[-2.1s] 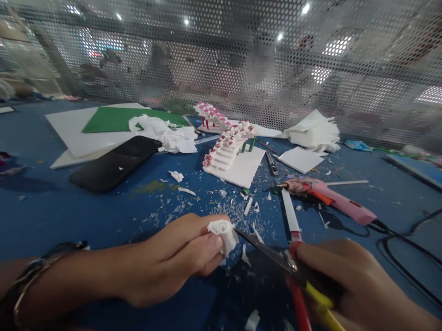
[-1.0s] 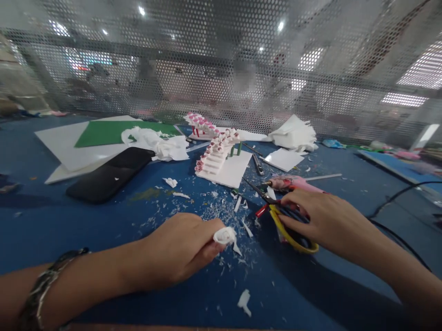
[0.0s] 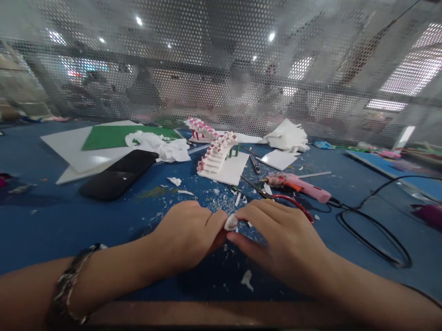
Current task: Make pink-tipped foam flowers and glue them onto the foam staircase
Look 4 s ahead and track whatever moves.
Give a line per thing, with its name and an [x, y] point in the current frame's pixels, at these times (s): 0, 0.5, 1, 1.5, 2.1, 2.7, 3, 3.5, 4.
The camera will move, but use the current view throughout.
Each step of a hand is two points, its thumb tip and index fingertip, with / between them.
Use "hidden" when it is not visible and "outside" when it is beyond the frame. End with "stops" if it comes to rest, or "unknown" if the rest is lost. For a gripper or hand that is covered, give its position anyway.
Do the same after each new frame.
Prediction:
white tissue flower: [231, 222] [232, 225] [224, 222] [221, 208] [223, 203] [223, 202] [226, 206] [224, 200] [224, 207]
left hand: [226, 224]/[213, 235] [226, 226]/[215, 234] [230, 224]/[228, 227] [222, 198]/[214, 227] [227, 202]/[224, 218] [225, 202]/[221, 223] [230, 198]/[224, 221] [223, 203]/[222, 222] [217, 208]/[216, 227]
right hand: [231, 234]/[239, 229] [231, 233]/[241, 233] [236, 223]/[227, 228] [228, 204]/[231, 213] [228, 212]/[218, 201] [228, 210]/[220, 197] [228, 216]/[221, 202] [228, 210]/[229, 201] [230, 202]/[228, 205]

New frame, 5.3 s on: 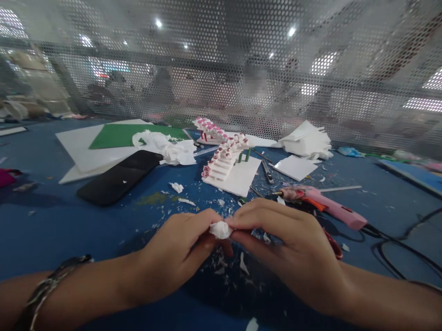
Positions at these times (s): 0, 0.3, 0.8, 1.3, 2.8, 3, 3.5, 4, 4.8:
white tissue flower: [220, 230] [221, 231] [229, 226] [232, 216] [231, 221] [233, 226] [235, 232] [232, 228] [233, 222]
left hand: [218, 233]/[223, 249] [215, 230]/[217, 246] [228, 243]/[229, 244] [235, 221]/[234, 226] [231, 232]/[240, 224] [236, 229]/[241, 236] [240, 239]/[239, 248] [234, 238]/[234, 239] [237, 223]/[238, 237]
right hand: [233, 234]/[225, 234] [231, 241]/[227, 233] [231, 233]/[223, 224] [237, 229]/[224, 211] [232, 225]/[229, 225] [228, 230]/[233, 226] [227, 232]/[236, 235] [234, 236]/[226, 232] [232, 243]/[229, 223]

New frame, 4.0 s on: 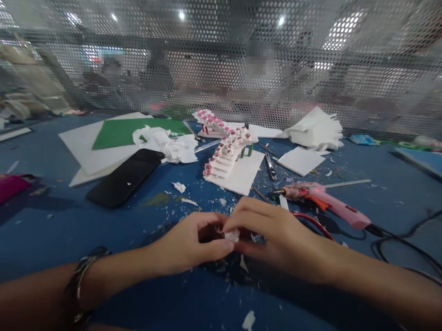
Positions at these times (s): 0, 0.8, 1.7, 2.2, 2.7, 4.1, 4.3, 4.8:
white tissue flower: [232, 235] [233, 229] [229, 228] [229, 226] [228, 227] [229, 233] [232, 230] [233, 223]
left hand: [233, 246]/[234, 245] [237, 231]/[238, 241] [227, 218]/[223, 234] [227, 218]/[223, 236] [225, 217]/[225, 238] [234, 234]/[221, 239] [242, 258]/[227, 237] [236, 239]/[236, 219]
right hand: [234, 243]/[226, 239] [231, 252]/[228, 231] [234, 230]/[221, 225] [231, 235]/[219, 226] [233, 232]/[222, 228] [231, 241]/[216, 234] [229, 239]/[224, 230] [229, 233]/[223, 218]

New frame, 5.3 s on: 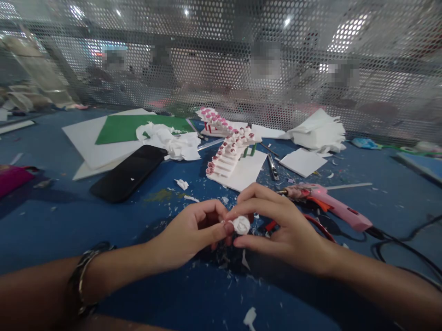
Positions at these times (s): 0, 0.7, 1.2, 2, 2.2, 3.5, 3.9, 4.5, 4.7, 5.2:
white tissue flower: [240, 225] [237, 222] [236, 222] [232, 205] [228, 212] [233, 227] [232, 227] [223, 217] hidden hidden
scissors with red and yellow handles: [311, 221] [311, 221] [311, 221] [311, 221] [311, 221] [311, 221] [311, 221] [311, 221] [311, 221] [297, 242]
left hand: [237, 227]/[228, 230] [235, 226]/[233, 216] [237, 223]/[232, 227] [236, 210]/[236, 204] [238, 210]/[238, 212] [239, 223]/[231, 219] [240, 234]/[230, 220] [234, 223]/[228, 223] [174, 137]/[172, 147] [172, 141]/[175, 136]
right hand: [234, 243]/[228, 221] [236, 231]/[228, 217] [240, 229]/[229, 214] [247, 221]/[229, 203] [245, 225]/[221, 209] [242, 230]/[233, 227] [238, 235]/[234, 234] [246, 252]/[240, 244] [273, 244]/[270, 247] [294, 240]/[290, 244]

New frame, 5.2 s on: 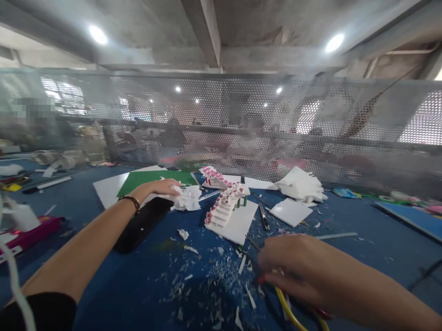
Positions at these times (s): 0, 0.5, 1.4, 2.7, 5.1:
scissors with red and yellow handles: [278, 287] [281, 277] stops
narrow white tissue strip: hidden hidden [221, 193] [227, 188] [177, 183]
left hand: [178, 194]/[181, 189] [186, 182]/[187, 179] [229, 207]/[235, 168] [218, 171]/[212, 173] [177, 181]/[176, 183]
right hand: [264, 275]/[265, 282] [291, 229]/[299, 239] [218, 191]/[218, 194] [249, 208]/[253, 213] [278, 181]/[277, 179]

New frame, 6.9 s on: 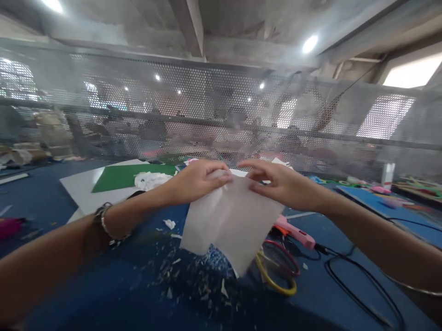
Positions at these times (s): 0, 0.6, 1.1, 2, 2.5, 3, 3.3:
white tissue sheet: [231, 221] [241, 252] [234, 262] [226, 253] [215, 250] [232, 230] [223, 241]
left hand: [231, 177]/[231, 178] [234, 208]/[222, 221] [243, 209]/[224, 229] [246, 203]/[222, 208] [241, 200]/[213, 202] [234, 196]/[230, 203] [238, 194]/[228, 201]
right hand: [251, 186]/[237, 173] [235, 206]/[246, 216] [240, 215]/[259, 232] [242, 205]/[266, 219] [239, 194]/[255, 208] [236, 197]/[264, 204] [237, 193]/[253, 206]

